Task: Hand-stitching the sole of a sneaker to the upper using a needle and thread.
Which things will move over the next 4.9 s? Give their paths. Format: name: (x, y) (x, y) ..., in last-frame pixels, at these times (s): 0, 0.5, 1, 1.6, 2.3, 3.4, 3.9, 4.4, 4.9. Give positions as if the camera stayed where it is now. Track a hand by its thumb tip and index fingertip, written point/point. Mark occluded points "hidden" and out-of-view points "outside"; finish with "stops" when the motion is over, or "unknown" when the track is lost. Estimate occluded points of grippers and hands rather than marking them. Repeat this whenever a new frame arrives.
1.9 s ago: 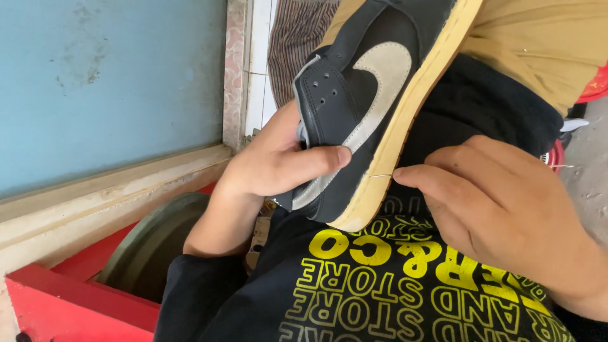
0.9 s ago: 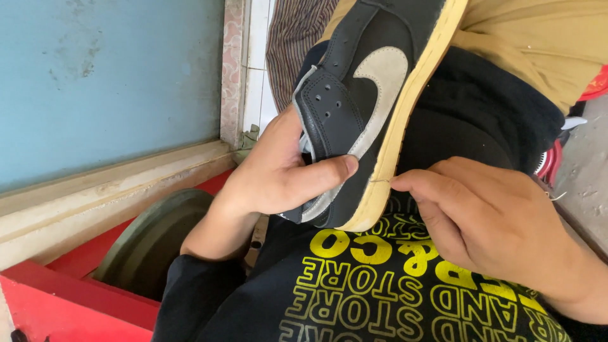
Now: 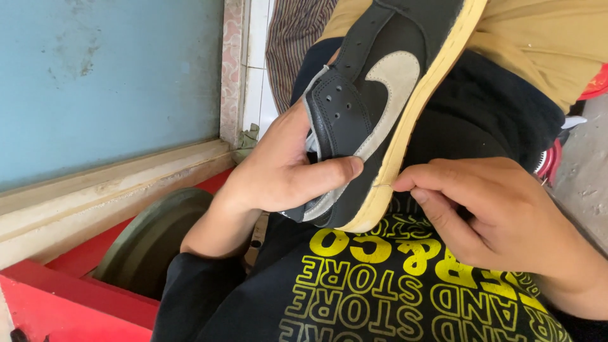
black sneaker with white swoosh and tan sole: (391, 95) (395, 95) (395, 96) (374, 86) (376, 87) (388, 92) (392, 94) (366, 89) (371, 84)
white-handled stitching needle: (387, 185) (386, 190) (384, 192) (380, 180) (381, 173) (385, 181) (385, 183) (383, 198) (461, 141)
left hand: (357, 158)/(357, 77) (357, 158)/(357, 65) (358, 158)/(360, 68) (345, 144)/(333, 140) (349, 146)/(344, 135) (353, 151)/(351, 121) (353, 154)/(354, 119) (343, 147)/(330, 146) (324, 132)/(329, 113)
right hand: (418, 189)/(398, 181) (420, 193)/(394, 186) (418, 195)/(394, 188) (416, 180)/(394, 174) (418, 175)/(395, 169) (415, 183)/(394, 179) (413, 185)/(393, 182) (411, 195)/(393, 193) (417, 169)/(456, 125)

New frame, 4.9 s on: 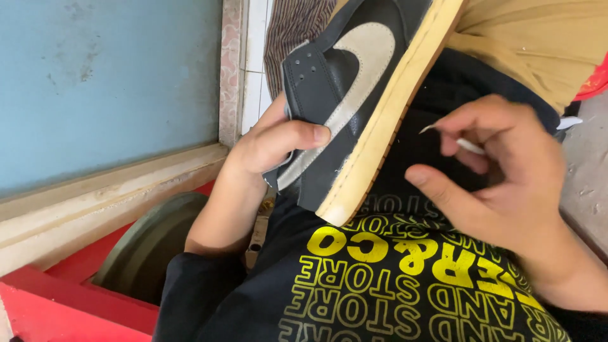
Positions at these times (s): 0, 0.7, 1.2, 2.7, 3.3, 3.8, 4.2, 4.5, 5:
black sneaker with white swoosh and tan sole: (369, 85) (414, 62) (428, 63) (422, 69) (413, 70) (418, 70) (407, 71) (405, 72) (414, 69)
white-handled stitching needle: (458, 141) (522, 33) (546, 51) (549, 59) (542, 58) (544, 61) (534, 61) (531, 62) (539, 61)
left hand: (323, 133)/(327, 114) (364, 116)/outside (354, 168)/(358, 160) (348, 168)/(352, 161) (348, 155)/(342, 162) (341, 160)/(347, 159) (336, 161)/(348, 169) (346, 158)/(345, 157) (337, 154)/(341, 161)
right hand: (415, 169)/(452, 125) (421, 72)/outside (422, 85)/outside (421, 94)/outside (406, 93)/outside (417, 94)/outside (400, 97)/outside (400, 96)/outside (415, 93)/outside

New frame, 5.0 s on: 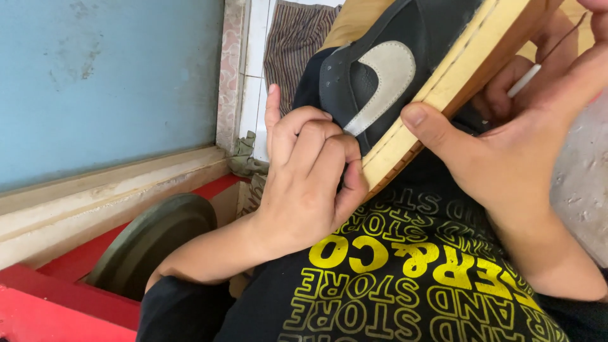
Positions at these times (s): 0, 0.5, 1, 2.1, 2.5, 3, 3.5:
black sneaker with white swoosh and tan sole: (418, 76) (418, 77) (422, 77) (419, 80) (423, 80) (434, 83) (436, 85)
left hand: (344, 155)/(347, 161) (340, 157)/(347, 167) (346, 164)/(347, 165) (347, 154)/(345, 160) (350, 161)/(352, 163) (361, 170)/(320, 136) (355, 155)/(318, 132)
right hand: (417, 99)/(575, 8) (420, 97)/(562, 11) (421, 98)/(536, 34) (419, 102)/(526, 33) (422, 101)/(524, 46) (455, 104)/outside (453, 98)/(560, 5)

